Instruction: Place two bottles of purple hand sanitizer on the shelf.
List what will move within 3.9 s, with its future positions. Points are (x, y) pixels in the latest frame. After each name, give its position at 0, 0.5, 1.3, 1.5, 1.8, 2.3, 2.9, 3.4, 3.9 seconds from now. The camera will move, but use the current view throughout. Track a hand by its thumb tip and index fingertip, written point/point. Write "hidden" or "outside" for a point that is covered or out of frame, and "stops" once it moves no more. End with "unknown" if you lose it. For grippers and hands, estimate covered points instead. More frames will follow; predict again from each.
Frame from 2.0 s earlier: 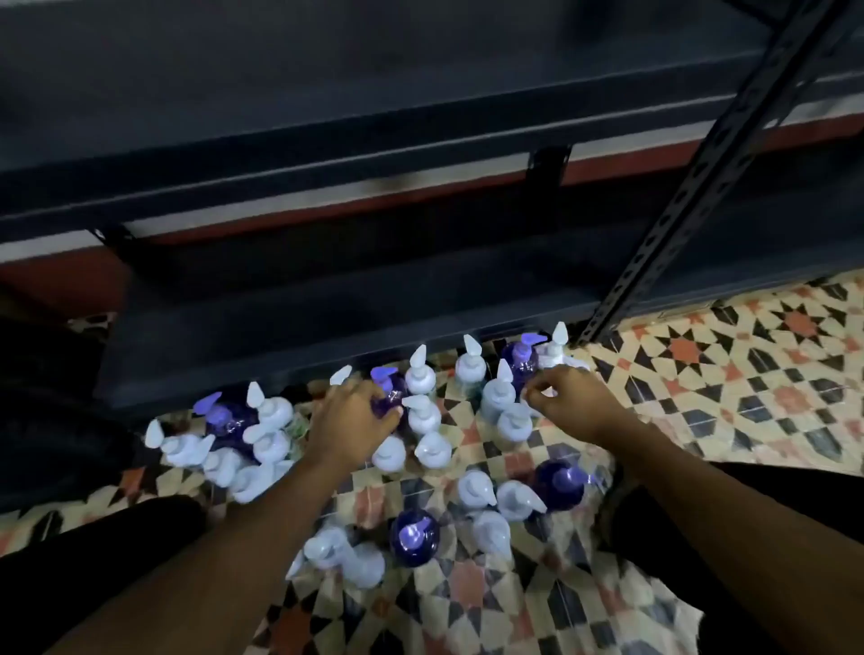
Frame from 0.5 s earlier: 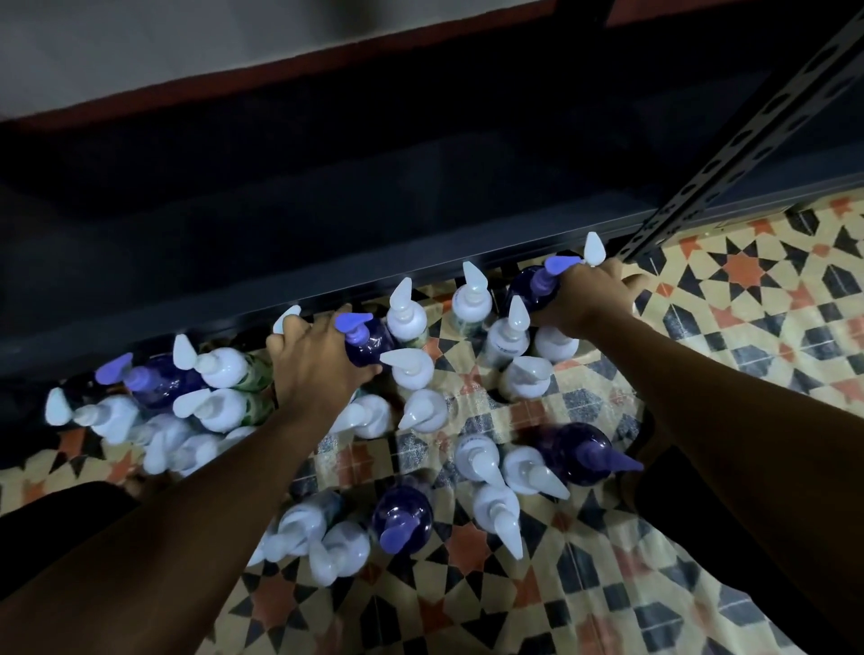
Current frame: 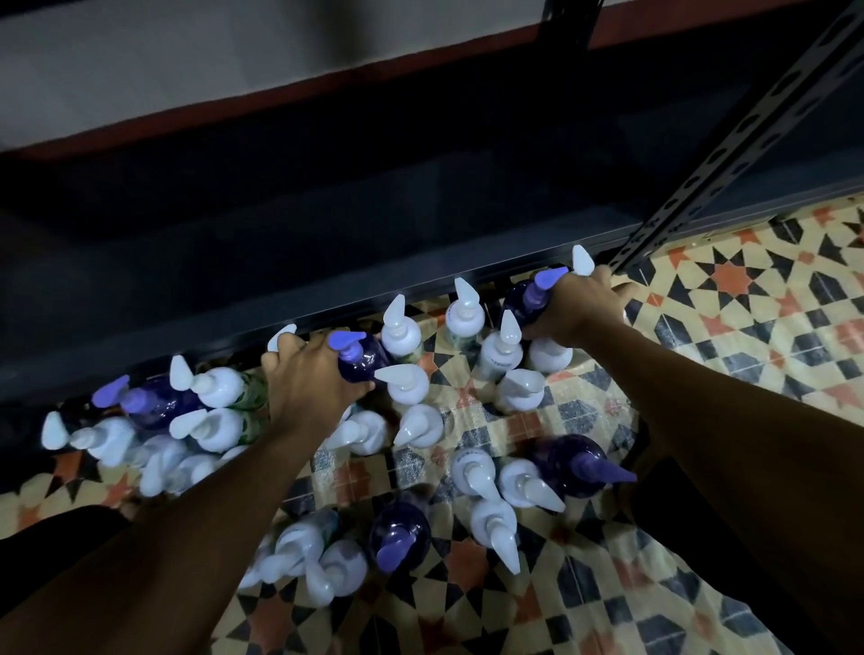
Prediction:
purple pump bottle: (529, 301) (558, 290) hidden hidden hidden hidden hidden hidden hidden
purple pump bottle: (360, 358) (342, 335) outside outside outside outside outside hidden hidden
left hand: (378, 368)/(348, 357) (355, 355)/(322, 311) unknown
right hand: (518, 329)/(555, 314) (551, 311)/(576, 278) unknown

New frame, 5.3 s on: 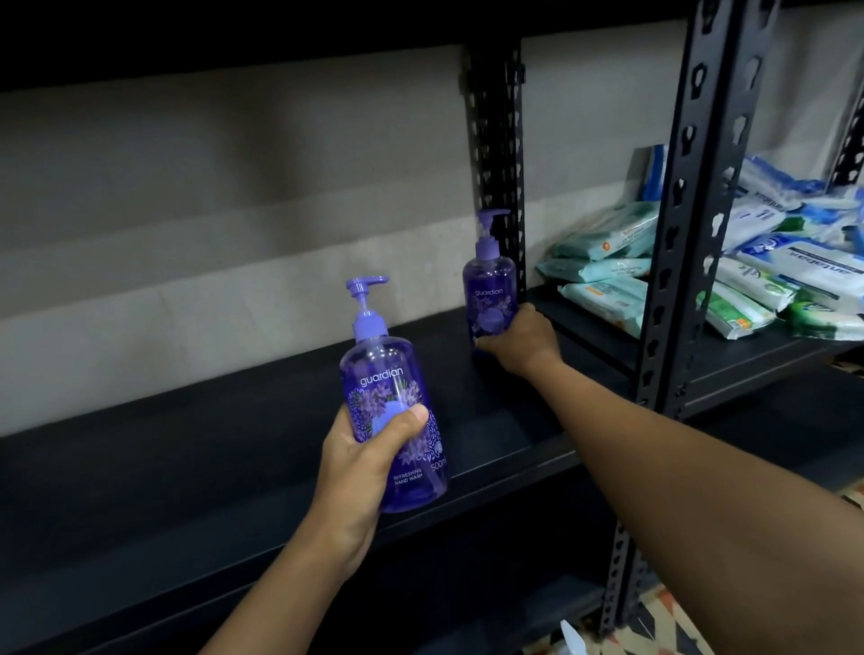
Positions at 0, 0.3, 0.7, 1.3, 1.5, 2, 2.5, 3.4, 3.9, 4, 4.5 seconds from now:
purple pump bottle: (393, 420) (395, 423) (396, 424) (453, 370) (459, 365) (454, 348) (446, 313) stops
left hand: (425, 418)/(412, 399) (428, 420)/(412, 398) (428, 422)/(412, 400) (495, 376)/(453, 340) (501, 376)/(450, 337) (488, 390)/(436, 364) (466, 339)/(432, 333) (461, 418)/(426, 419) outside outside outside
right hand: (477, 342)/(511, 322) (481, 343)/(512, 325) (483, 344)/(508, 329) (530, 381)/(545, 359) (531, 382)/(544, 361) (530, 381)/(544, 359) (531, 381)/(543, 360) (538, 438)/(547, 418) outside outside outside

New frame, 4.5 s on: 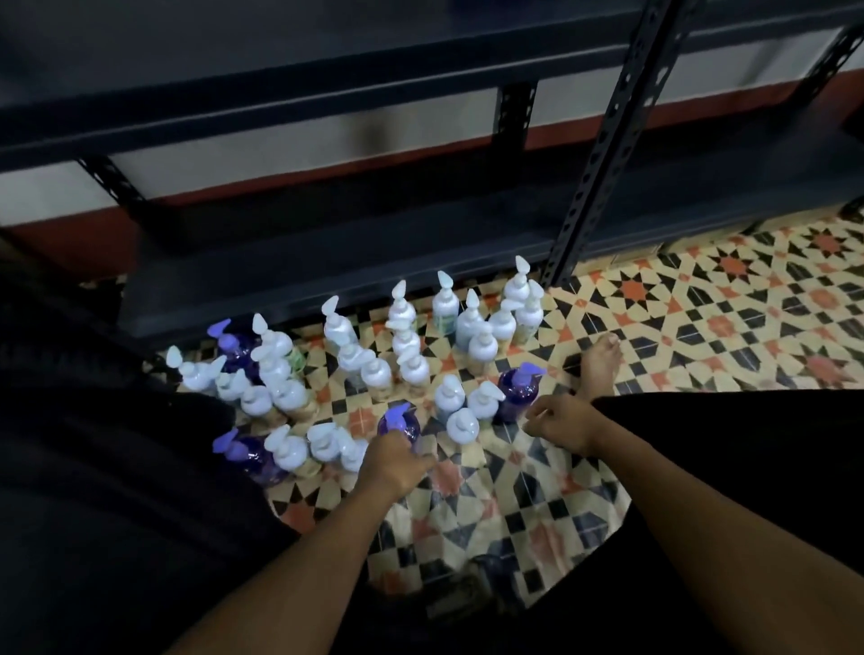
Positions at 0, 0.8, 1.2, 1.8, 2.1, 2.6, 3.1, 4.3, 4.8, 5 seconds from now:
purple pump bottle: (517, 389) (515, 376) (521, 376) (547, 298) (472, 199) (226, 207) (194, 215) outside outside outside
purple pump bottle: (400, 425) (409, 408) (409, 406) (354, 338) (260, 220) (71, 186) (56, 209) outside outside outside
left hand: (434, 456)/(412, 468) (431, 442)/(387, 429) (424, 440)/(390, 421) (388, 343)/(348, 321) (303, 204)/(252, 160) (115, 142)/(138, 162) (117, 164)/(128, 179) outside outside outside
right hand: (524, 427)/(529, 427) (506, 411)/(527, 375) (512, 408)/(527, 381) (533, 294)/(566, 271) (471, 168)/(496, 145) (234, 150)/(255, 180) (209, 160)/(220, 198) outside outside outside

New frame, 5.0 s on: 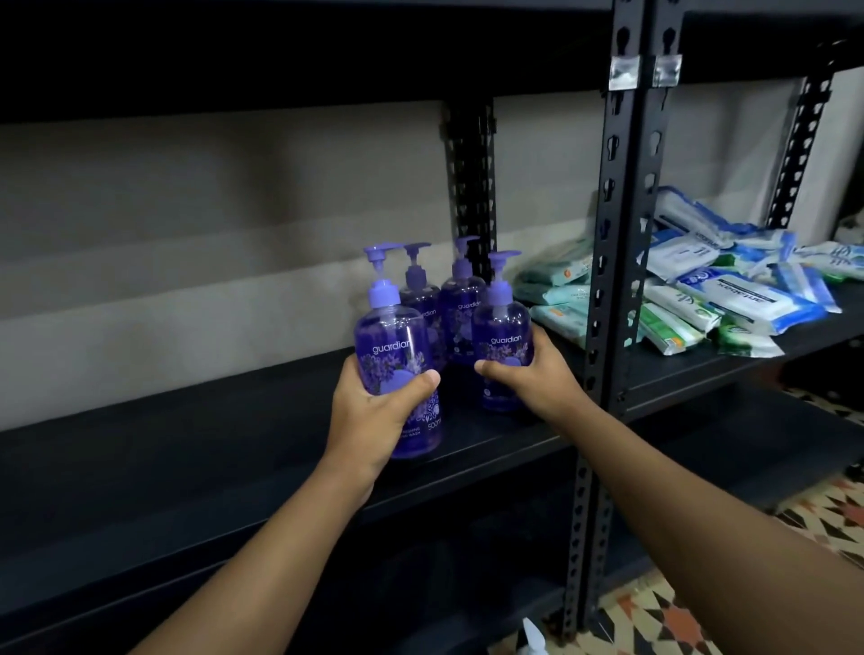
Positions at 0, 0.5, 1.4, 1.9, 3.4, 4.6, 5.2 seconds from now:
purple pump bottle: (502, 352) (498, 340) (485, 329) stops
purple pump bottle: (400, 380) (414, 403) (413, 406) (445, 367) (434, 338) (405, 383) (405, 383)
left hand: (435, 376)/(402, 353) (445, 394)/(415, 377) (445, 401)/(414, 380) (487, 371)/(436, 342) (453, 382)/(418, 361) outside outside
right hand: (478, 368)/(504, 327) (482, 382)/(520, 353) (468, 370)/(509, 345) (497, 387)/(517, 371) (499, 393)/(511, 356) outside outside

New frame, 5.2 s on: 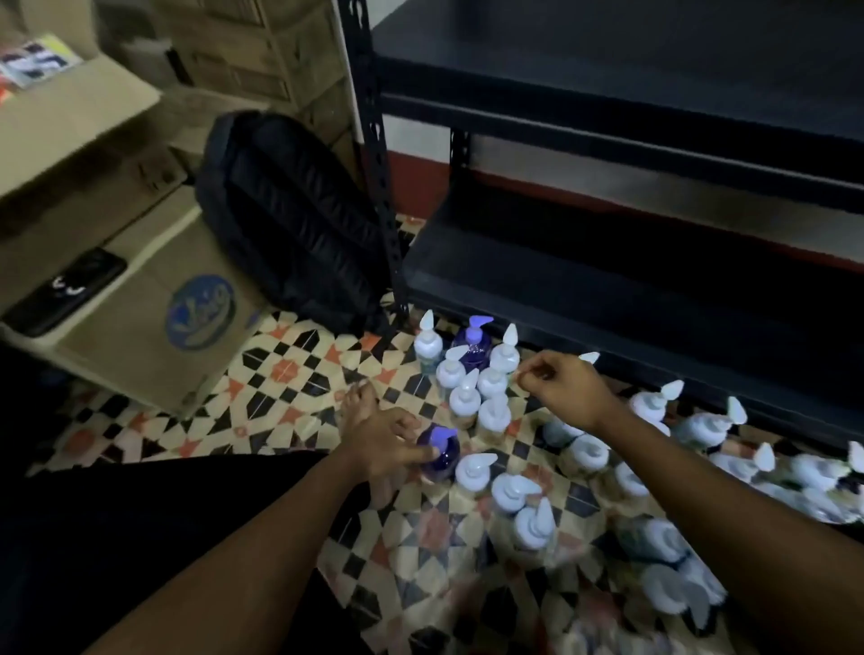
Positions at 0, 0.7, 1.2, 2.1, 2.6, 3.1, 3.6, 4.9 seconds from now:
purple pump bottle: (473, 347) (473, 347) (472, 346) (502, 311) (660, 376) (851, 424) outside outside
purple pump bottle: (439, 452) (436, 435) (434, 418) (412, 370) (534, 324) (719, 383) (769, 395) outside
left hand: (435, 460)/(415, 439) (449, 465)/(440, 425) (441, 430)/(434, 401) (420, 377)/(414, 349) (548, 295)/(533, 258) (770, 304)/(755, 332) outside/(797, 360) outside
right hand: (517, 375)/(520, 378) (491, 362)/(488, 358) (471, 333)/(487, 343) (504, 291)/(515, 291) (749, 265)/(706, 298) outside outside outside

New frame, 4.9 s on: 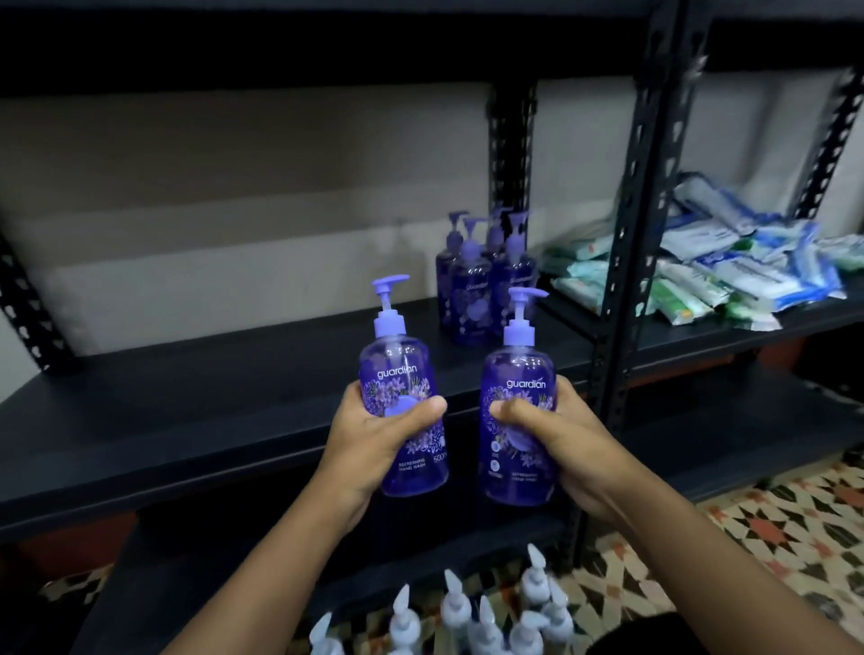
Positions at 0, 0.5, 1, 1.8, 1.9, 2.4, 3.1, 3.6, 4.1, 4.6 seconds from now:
purple pump bottle: (518, 423) (557, 319) (547, 319) (536, 304) stops
purple pump bottle: (404, 413) (476, 349) (469, 362) (463, 372) (463, 374) (472, 375) (482, 328) (479, 329) (483, 320) (488, 315)
left hand: (442, 410)/(419, 392) (512, 344)/(475, 312) (501, 358)/(472, 329) (500, 370)/(464, 341) (499, 370)/(464, 340) (503, 374)/(474, 342) (525, 328)/(470, 299) (499, 355)/(461, 320) (499, 346)/(463, 322) (501, 336)/(477, 318)
right hand: (488, 412)/(506, 385) (529, 317)/(549, 287) (519, 333)/(563, 299) (515, 340)/(550, 316) (515, 341)/(550, 315) (514, 344)/(552, 318) (558, 391)/(560, 347) (548, 373)/(556, 350) (543, 369)/(550, 351) (541, 367)/(549, 351)

